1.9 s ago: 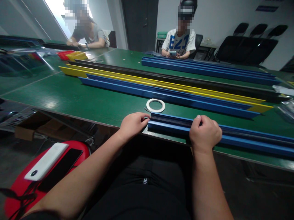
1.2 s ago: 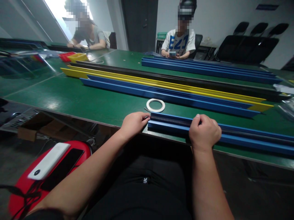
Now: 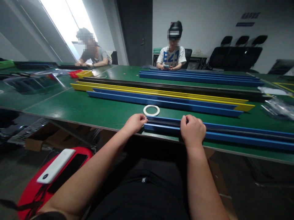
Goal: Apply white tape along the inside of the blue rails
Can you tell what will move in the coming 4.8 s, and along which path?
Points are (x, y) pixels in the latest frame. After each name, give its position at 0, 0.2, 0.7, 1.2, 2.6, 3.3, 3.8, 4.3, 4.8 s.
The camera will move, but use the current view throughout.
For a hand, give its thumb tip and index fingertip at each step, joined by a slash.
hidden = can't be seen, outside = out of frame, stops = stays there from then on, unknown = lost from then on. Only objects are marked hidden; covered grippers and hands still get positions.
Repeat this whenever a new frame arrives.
long blue channel rail: (221, 133) (222, 133) (223, 134) (228, 135) (199, 134) (197, 133) (179, 132) (175, 130) (180, 131)
white tape backing strip: hidden (148, 120) (150, 119) (169, 119) (187, 129) (194, 128) (204, 123) (186, 126) (218, 124)
left hand: (148, 121)/(146, 123) (149, 121)/(147, 123) (151, 120)/(148, 123) (170, 116)/(168, 117) (160, 133)/(158, 119) (184, 139)/(176, 124) (149, 135)/(147, 120) (143, 131)/(142, 118) (183, 139)/(175, 124)
right hand: (186, 118)/(185, 121) (186, 117)/(184, 120) (176, 118)/(175, 120) (172, 121)/(169, 121) (192, 120)/(200, 128) (198, 124)/(198, 129) (197, 118)/(198, 122) (192, 126)/(194, 130) (205, 117)/(210, 125)

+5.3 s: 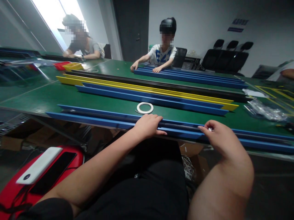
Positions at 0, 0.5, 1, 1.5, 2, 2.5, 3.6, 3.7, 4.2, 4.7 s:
long blue channel rail: (165, 127) (165, 127) (160, 126) (156, 127) (155, 126) (155, 126) stops
white tape backing strip: (209, 129) (197, 127) hidden hidden hidden hidden hidden hidden hidden hidden
left hand: (166, 134)/(162, 120) (164, 134)/(161, 120) (155, 133)/(153, 120) (154, 133)/(152, 120) (154, 133)/(152, 120) (155, 133)/(153, 120) (157, 124)/(153, 121) (158, 125)/(153, 121) (155, 124)/(153, 121) (154, 123)/(154, 120)
right hand: (198, 126)/(205, 132) (195, 126)/(199, 129) (169, 122)/(169, 120) (161, 126)/(156, 125) (159, 124)/(159, 126) (162, 120)/(161, 123) (166, 117)/(163, 121) (166, 117)/(163, 120) (166, 128)/(163, 127) (163, 128)/(162, 128)

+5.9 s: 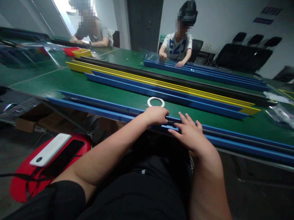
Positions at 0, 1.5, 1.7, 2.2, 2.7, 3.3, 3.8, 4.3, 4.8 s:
long blue channel rail: (167, 125) (170, 125) (169, 125) (170, 125) (171, 125) (158, 122) (154, 121) (152, 119) (141, 118)
white tape backing strip: hidden hidden (173, 122) (187, 122) (211, 128) (190, 128) (194, 127) (208, 125) (198, 130)
left hand: (166, 121)/(165, 118) (170, 122)/(165, 117) (173, 123)/(166, 117) (174, 121)/(168, 117) (194, 139)/(184, 123) (159, 128)/(159, 113) (157, 123)/(158, 112) (194, 136)/(182, 122) (180, 134)/(172, 120)
right hand: (170, 130)/(172, 126) (172, 127)/(170, 124) (174, 123)/(172, 123) (189, 116)/(187, 118) (215, 117)/(213, 117) (193, 129)/(191, 127) (201, 123)/(200, 126) (210, 122)/(209, 127) (197, 125)/(197, 128)

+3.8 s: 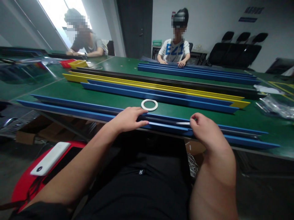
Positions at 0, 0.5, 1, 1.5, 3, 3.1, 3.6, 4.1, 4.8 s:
long blue channel rail: (146, 122) (145, 120) (134, 120) (113, 117) (113, 117) (110, 116) (99, 112) (102, 115) (101, 114)
white tape backing strip: (185, 123) (196, 120) (188, 127) (182, 125) (188, 127) (187, 127) (186, 122) (193, 124) (217, 123)
left hand: (149, 123)/(150, 112) (185, 132)/(174, 120) (172, 132)/(164, 119) (146, 127)/(143, 113) (175, 135)/(169, 122) (169, 134)/(164, 121) (152, 128)/(151, 115) (181, 134)/(173, 122) (169, 133)/(165, 118)
right hand: (191, 119)/(190, 122) (198, 117)/(198, 122) (187, 121)/(188, 124) (183, 128)/(186, 128) (186, 122)/(185, 124) (185, 125)/(184, 127) (190, 119)/(185, 118) (196, 121)/(194, 122) (217, 109)/(214, 108)

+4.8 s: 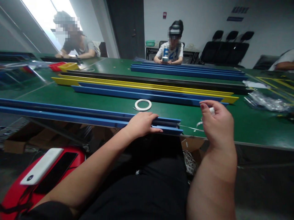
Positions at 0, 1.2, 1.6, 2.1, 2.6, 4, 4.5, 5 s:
long blue channel rail: (91, 117) (86, 116) (84, 115) (83, 115) (81, 115) (54, 112) (55, 111) (54, 103)
white tape backing strip: (205, 119) (219, 114) (219, 114) (220, 116) hidden hidden hidden hidden
left hand: (161, 131)/(157, 117) (155, 129)/(151, 116) (155, 129)/(151, 116) (154, 129)/(151, 116) (155, 129)/(151, 116) (142, 126)/(146, 124) (94, 113)/(102, 111) unknown
right hand: (203, 105)/(202, 104) (208, 110)/(212, 116) (209, 110)/(212, 114) (212, 110)/(216, 112) (205, 106)/(207, 107) (152, 131)/(153, 117) (161, 127)/(159, 112) (160, 136)/(159, 121)

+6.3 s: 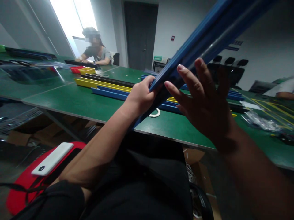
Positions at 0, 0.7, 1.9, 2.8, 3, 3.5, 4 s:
long blue channel rail: (191, 52) (185, 119) (193, 135) (211, 140) (217, 139) (224, 139) (220, 139)
left hand: (162, 86)/(159, 85) (161, 116)/(162, 112) (161, 128)/(158, 124) (166, 134)/(162, 123) (167, 133)/(167, 121) (159, 130)/(159, 119) (160, 130)/(157, 124)
right hand: (180, 101)/(168, 85) (185, 122)/(181, 111) (181, 140)/(180, 126) (177, 127)/(178, 127) (185, 127)/(185, 127) (199, 127)/(198, 128) (178, 123)/(177, 123)

